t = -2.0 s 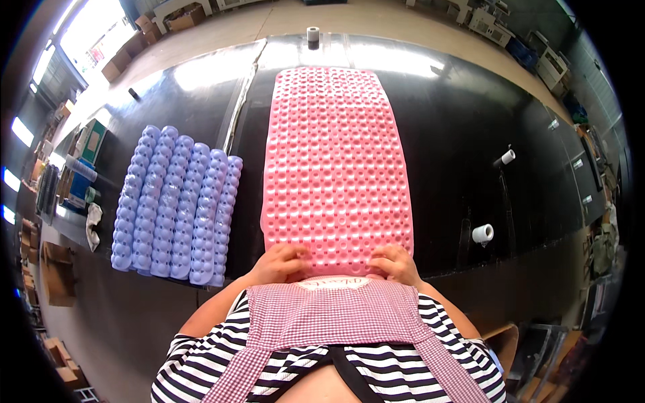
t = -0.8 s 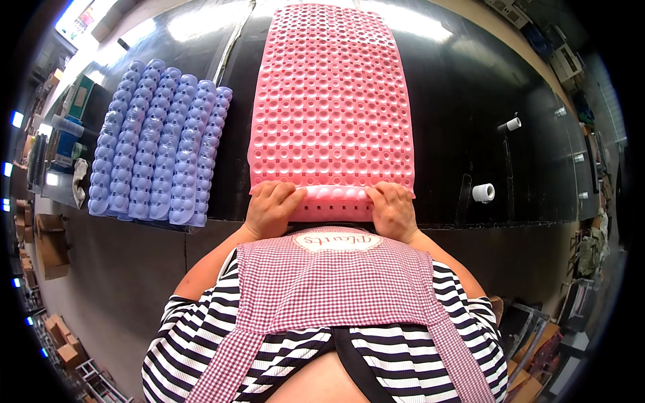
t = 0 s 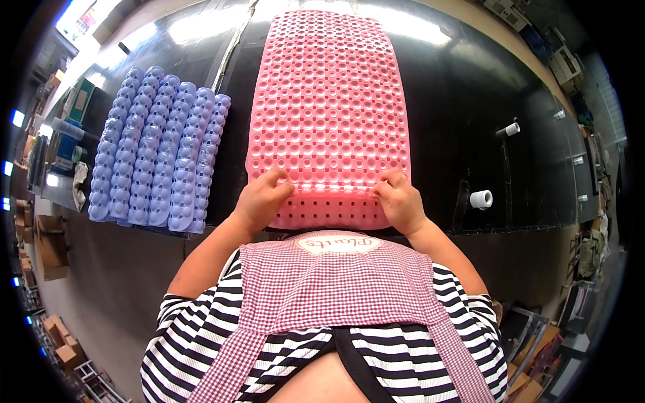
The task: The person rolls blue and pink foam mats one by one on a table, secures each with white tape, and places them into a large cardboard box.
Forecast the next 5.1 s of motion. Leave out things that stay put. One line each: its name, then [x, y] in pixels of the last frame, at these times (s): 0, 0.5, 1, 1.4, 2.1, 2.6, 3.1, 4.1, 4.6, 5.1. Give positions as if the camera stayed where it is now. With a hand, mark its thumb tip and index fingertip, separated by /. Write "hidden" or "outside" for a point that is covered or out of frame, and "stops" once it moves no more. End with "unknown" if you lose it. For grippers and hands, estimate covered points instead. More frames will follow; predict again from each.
pink bath mat: [330, 113] [331, 103] [322, 93] [330, 72] [330, 94] [330, 97] [336, 73] [322, 108] [325, 120] [325, 132]
left hand: [289, 196]/[289, 191] [289, 163]/[290, 153] [326, 171]/[314, 131] [325, 99]/[320, 80] [315, 156]/[318, 140] [333, 120]/[335, 100] [337, 114]/[337, 80] [331, 155]/[344, 127] [316, 154]/[330, 135] [314, 181]/[329, 163]
right hand: [376, 195]/[378, 189] [382, 162]/[380, 158] [360, 176]/[371, 137] [367, 125]/[369, 114] [366, 154]/[369, 142] [350, 173]/[345, 146] [358, 88]/[361, 71] [350, 109]/[344, 88] [379, 150]/[375, 128] [382, 166]/[373, 148]

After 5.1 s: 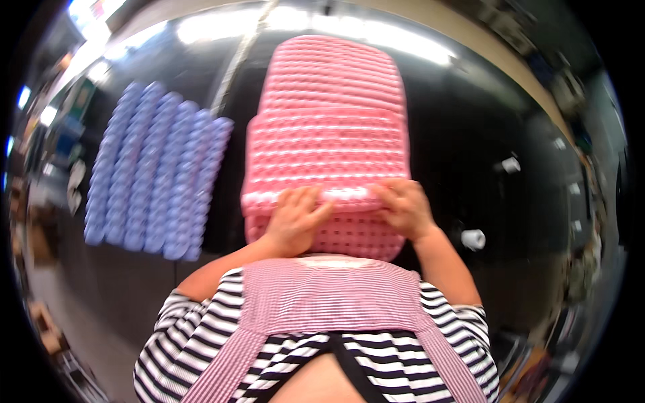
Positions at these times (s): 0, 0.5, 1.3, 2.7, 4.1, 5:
pink bath mat: [329, 171] [336, 165] [339, 132] [324, 188] [328, 167] [332, 112]
white tape roll: [473, 239] [473, 239] [473, 239] [345, 189] [339, 150] [345, 82]
left hand: [313, 221]/[330, 205] [335, 217]/[340, 206] [331, 156]/[344, 134] [326, 214]/[329, 176] [308, 182]/[318, 150] [316, 121]/[321, 98]
right hand: [381, 210]/[375, 192] [389, 212]/[393, 186] [360, 138]/[360, 119] [339, 184]/[340, 183] [333, 148]/[330, 139] [339, 83]/[335, 84]

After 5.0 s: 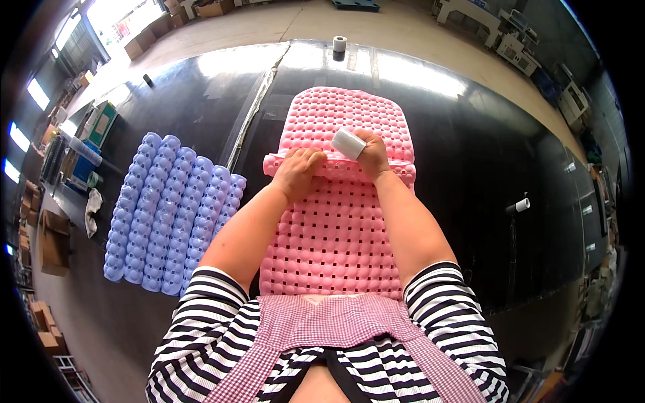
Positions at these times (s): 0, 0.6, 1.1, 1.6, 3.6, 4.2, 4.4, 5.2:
pink bath mat: [340, 167] [346, 216] [352, 168] [354, 152] [127, 216] [127, 216] [124, 219] [159, 209]
white tape roll: [349, 143] [345, 264] [362, 141] [363, 230] [464, 258] [459, 263] stops
stack of rolled blue mats: [171, 214] [171, 214] [171, 214] [171, 214] [171, 214] [171, 214] [171, 214] [191, 215]
left hand: [323, 179]/[327, 157] [334, 192]/[330, 185] [329, 183]/[342, 159] [343, 161]/[335, 149] [90, 243]/[86, 231] [143, 303]/[152, 300] [101, 278]/[108, 272] [141, 207]/[154, 217]
right hand: [344, 141]/[341, 142] [340, 263]/[342, 239] [360, 138]/[353, 137] [355, 214]/[345, 218] [471, 251]/[466, 259] [281, 265]/[277, 239] [240, 234]/[258, 224] [221, 224]/[242, 224]

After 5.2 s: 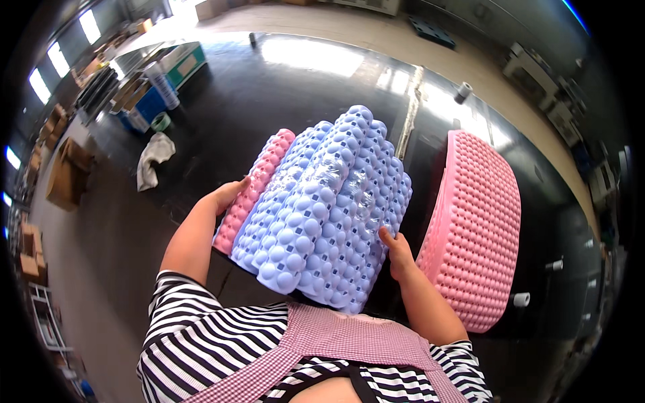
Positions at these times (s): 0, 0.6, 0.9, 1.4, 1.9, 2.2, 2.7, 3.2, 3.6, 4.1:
pink bath mat: [255, 184] [251, 184] [232, 124] [198, 189] [181, 217] [204, 163] hidden hidden hidden hidden
pink bath mat: [478, 227] [478, 227] [478, 227] [478, 227] [478, 227] [478, 227] [478, 227] [463, 236] [469, 242] [469, 238]
stack of rolled blue mats: [322, 207] [319, 201] [271, 179] [267, 190] [267, 188] [268, 184] [278, 191] stops
left hand: [246, 177]/[254, 193] [245, 192]/[253, 189] [215, 162]/[222, 161] [182, 157]/[189, 153] [204, 173]/[199, 147] [191, 166]/[188, 152] [221, 188]/[210, 155] [415, 297]/[404, 273] [425, 299]/[423, 276] [426, 296]/[423, 289]
right hand: [379, 228]/[380, 230] [362, 232]/[361, 222] [320, 210]/[327, 207] [337, 216]/[361, 209] [311, 211]/[348, 203] [349, 236]/[368, 222] [472, 274]/[479, 261] [488, 301]/[496, 290] [483, 313]/[500, 299] [496, 303]/[491, 298]

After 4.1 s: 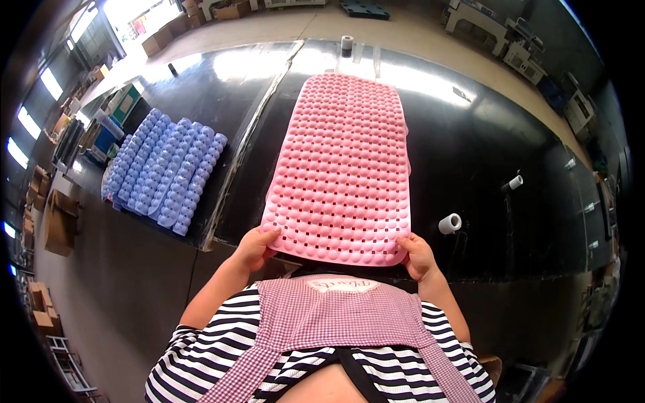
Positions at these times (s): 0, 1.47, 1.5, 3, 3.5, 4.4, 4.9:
pink bath mat: [343, 166] [343, 164] [343, 165] [339, 158] [343, 163] [346, 152] [346, 150]
left hand: [277, 226]/[283, 222] [307, 245]/[313, 231] [307, 245]/[313, 231] [284, 221]/[298, 212] [303, 219]/[309, 216] [307, 204]/[309, 198] [322, 221]/[320, 192]
right hand: [401, 234]/[394, 230] [366, 252]/[368, 233] [366, 251]/[368, 233] [356, 234]/[354, 229] [372, 231]/[366, 227] [382, 210]/[378, 204] [366, 235]/[373, 204]

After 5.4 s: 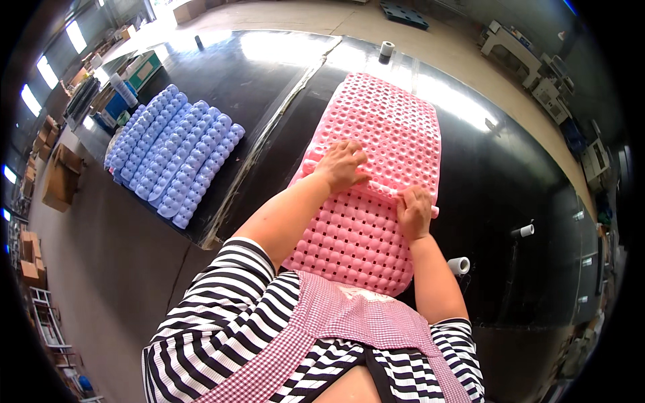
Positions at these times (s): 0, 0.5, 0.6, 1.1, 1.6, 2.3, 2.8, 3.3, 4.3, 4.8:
pink bath mat: [378, 147] [384, 145] [378, 156] [369, 176] [371, 160] [371, 181] [365, 192] [370, 166] [360, 212] [358, 200]
left hand: [369, 179]/[364, 162] [349, 181]/[358, 170] [344, 195]/[349, 188] [355, 203]/[362, 192] [368, 194]/[369, 171] [351, 222]/[358, 203] [354, 253]/[369, 234] [390, 177]/[385, 161] [299, 218]/[294, 204] [358, 242]/[367, 214]
right hand: [396, 198]/[402, 190] [396, 192]/[399, 189] [394, 208]/[394, 206] [377, 244]/[383, 226] [383, 191]/[390, 172] [385, 229]/[382, 221] [386, 237]/[385, 222] [389, 208]/[394, 178] [404, 260]/[413, 246] [418, 210]/[433, 193]

